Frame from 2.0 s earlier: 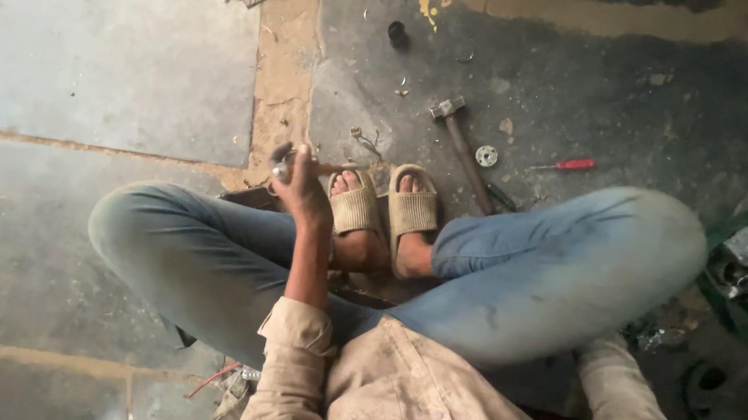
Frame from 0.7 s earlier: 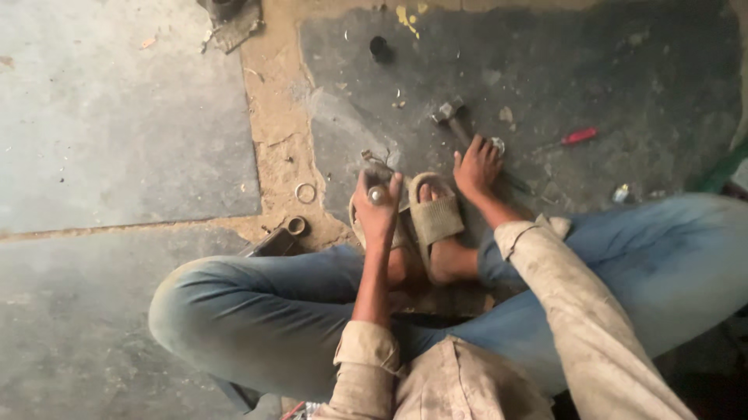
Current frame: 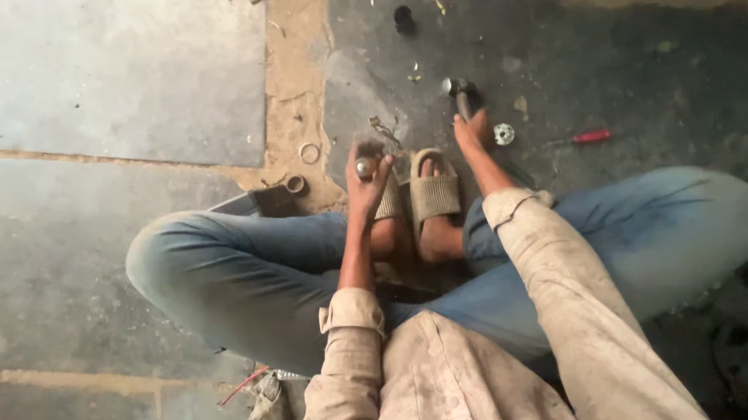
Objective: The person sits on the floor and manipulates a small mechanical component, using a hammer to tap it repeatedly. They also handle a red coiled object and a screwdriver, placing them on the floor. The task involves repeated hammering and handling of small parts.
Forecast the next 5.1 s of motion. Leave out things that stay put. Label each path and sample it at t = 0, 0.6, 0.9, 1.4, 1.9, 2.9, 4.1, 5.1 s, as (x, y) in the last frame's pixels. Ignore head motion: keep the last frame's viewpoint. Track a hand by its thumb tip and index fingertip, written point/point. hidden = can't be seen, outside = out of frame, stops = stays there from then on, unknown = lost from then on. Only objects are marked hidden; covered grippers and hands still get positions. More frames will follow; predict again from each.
hammer with wooden handle: (465, 110) (471, 159) (459, 181) (626, 215) (475, 168) (446, 182) (483, 190) (478, 192)
large screwdriver with metal-capped amber handle: (366, 166) (375, 160) (382, 159) (406, 153) (382, 150) (399, 157) (359, 158) (387, 111)
left hand: (393, 153)/(381, 139) (405, 155)/(390, 155) (409, 154)/(395, 157) (426, 148)/(414, 150) (407, 142)/(394, 147) (419, 155)/(406, 148) (385, 143)/(375, 151) (408, 113)/(395, 104)
right hand: (449, 100)/(473, 102) (462, 159)/(462, 166) (448, 189)/(453, 185) (504, 224)/(506, 196) (461, 177)/(473, 177) (440, 192)/(457, 182) (489, 180)/(471, 200) (479, 183)/(469, 200)

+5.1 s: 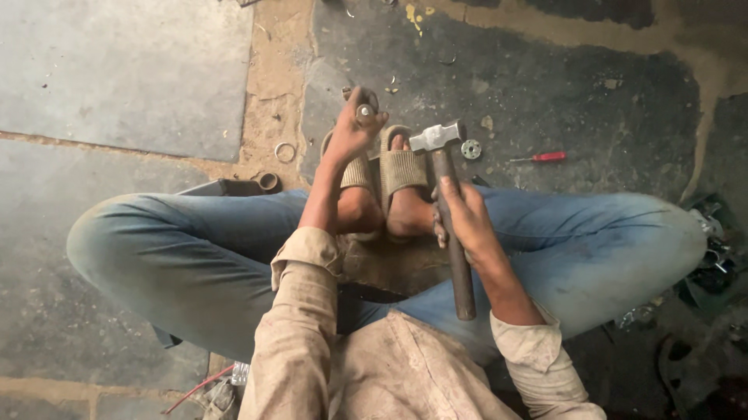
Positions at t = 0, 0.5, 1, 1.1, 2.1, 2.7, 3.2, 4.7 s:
hammer with wooden handle: (445, 181) (443, 178) (440, 178) (438, 176) (437, 178) (436, 178) (434, 179) (431, 153)
left hand: (384, 115)/(372, 105) (382, 114)/(372, 108) (383, 113)/(373, 109) (382, 111)/(372, 109) (376, 107)/(364, 107) stops
right hand: (447, 179)/(437, 197) (442, 181)/(437, 198) (438, 183)/(435, 199) (436, 184)/(433, 199) (434, 184)/(433, 200) (433, 186)/(432, 201) (431, 186)/(430, 201) (427, 158)/(427, 177)

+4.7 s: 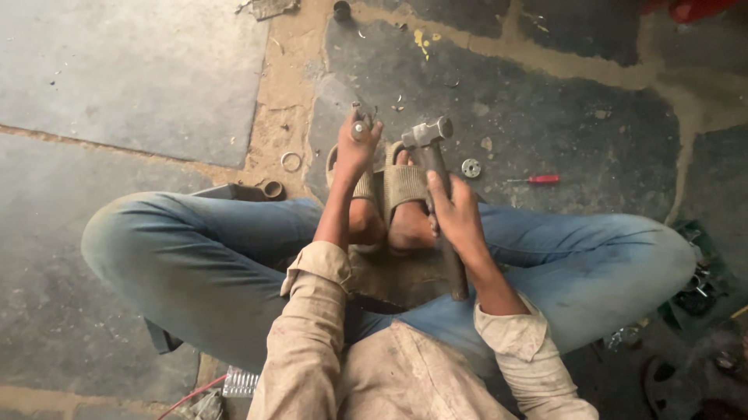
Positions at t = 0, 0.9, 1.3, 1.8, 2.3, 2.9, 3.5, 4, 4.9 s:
hammer with wooden handle: (436, 170) (429, 171) (457, 114) (441, 164) (427, 173) (415, 157) (428, 160) (427, 166) (419, 162)
large screwdriver with metal-capped amber handle: (360, 127) (366, 129) (381, 131) (356, 115) (364, 126) (370, 133) (358, 123) (364, 131) (374, 134)
left hand: (382, 120)/(369, 114) (387, 123)/(375, 118) (397, 121)/(385, 115) (379, 110)/(367, 109) (384, 121)/(372, 114) (389, 125)/(378, 111) (383, 113)/(374, 99) (384, 122)/(373, 120) (389, 127)/(384, 121)
right hand: (432, 174)/(431, 193) (426, 182)/(429, 194) (444, 156)/(453, 149) (433, 172)/(443, 181) (424, 181)/(424, 198) (409, 171)/(426, 174) (416, 173)/(426, 177) (424, 173)/(423, 194) (414, 167)/(428, 175)

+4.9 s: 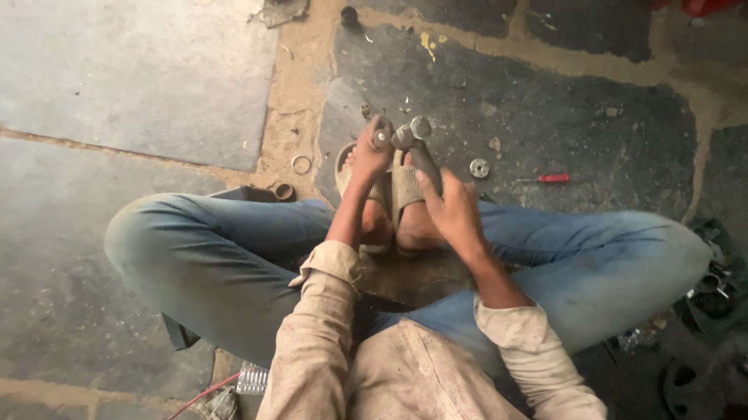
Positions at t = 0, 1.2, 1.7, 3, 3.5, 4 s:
hammer with wooden handle: (424, 163) (436, 170) (484, 126) (438, 175) (434, 175) (428, 162)
large screwdriver with metal-capped amber handle: (381, 136) (372, 135) (386, 136) (368, 137) (370, 137) (363, 137)
right hand: (420, 169)/(434, 176) (436, 176)/(433, 197) (473, 162)/(473, 159) (435, 179)/(433, 204) (429, 183)/(432, 204) (423, 177)/(436, 186)

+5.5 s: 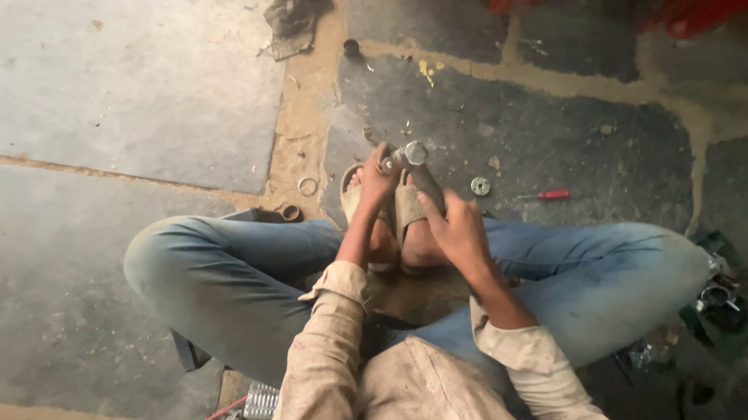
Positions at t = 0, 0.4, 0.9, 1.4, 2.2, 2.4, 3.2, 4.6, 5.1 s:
hammer with wooden handle: (424, 181) (417, 191) (435, 195) (440, 200) (445, 195) (449, 196) (448, 195) (440, 195) (442, 196)
large screwdriver with metal-capped amber handle: (387, 163) (394, 155) (383, 162) (388, 162) (384, 169) (382, 172) (356, 155) (372, 165) (375, 166)
left hand: (401, 156)/(395, 152) (409, 158)/(400, 144) (400, 153)/(390, 150) (400, 155)/(394, 144) (404, 161)/(393, 160) (403, 163)/(394, 163) (377, 145)/(368, 152) (397, 156)/(385, 168) (399, 157)/(385, 169)
right hand: (424, 195)/(439, 200) (413, 209)/(431, 207) (431, 205)/(433, 223) (428, 207)/(437, 201) (454, 189)/(439, 215) (456, 187)/(441, 213) (457, 189)/(441, 215) (446, 194)/(435, 218) (447, 195)/(436, 219)

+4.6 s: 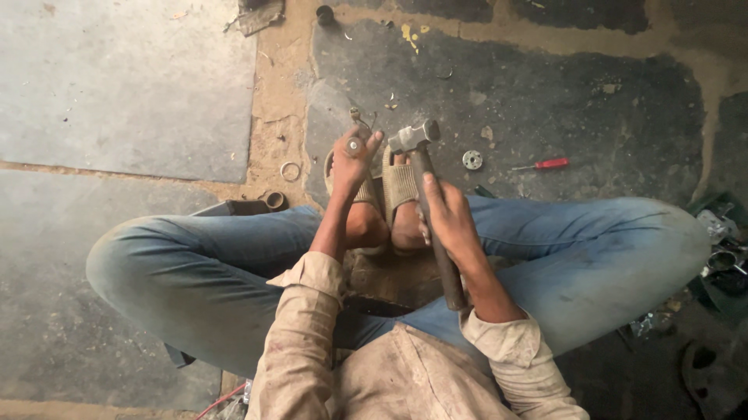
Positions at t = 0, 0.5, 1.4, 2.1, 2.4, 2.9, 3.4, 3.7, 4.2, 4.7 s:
hammer with wooden handle: (424, 175) (426, 177) (414, 143) (505, 228) (430, 154) (446, 164) (439, 185) (436, 184) (431, 187) (428, 187)
large screwdriver with metal-capped amber handle: (354, 145) (357, 146) (372, 143) (375, 139) (373, 137) (364, 142) (289, 143) (327, 134) (330, 139) (337, 138)
left hand: (380, 134)/(368, 147) (382, 134)/(368, 148) (391, 132)/(382, 136) (393, 136)/(385, 135) (394, 127)/(383, 133) (388, 131)/(374, 126) (307, 119)/(312, 130) (346, 121)/(344, 133) (351, 122)/(347, 137) (359, 123)/(352, 138)
right hand: (430, 175)/(421, 200) (431, 175)/(422, 200) (423, 181)/(432, 174) (413, 192)/(419, 181) (433, 189)/(437, 189) (441, 169)/(440, 188) (451, 167)/(429, 194) (447, 165)/(427, 194) (442, 170)/(421, 200) (440, 171)/(419, 200)

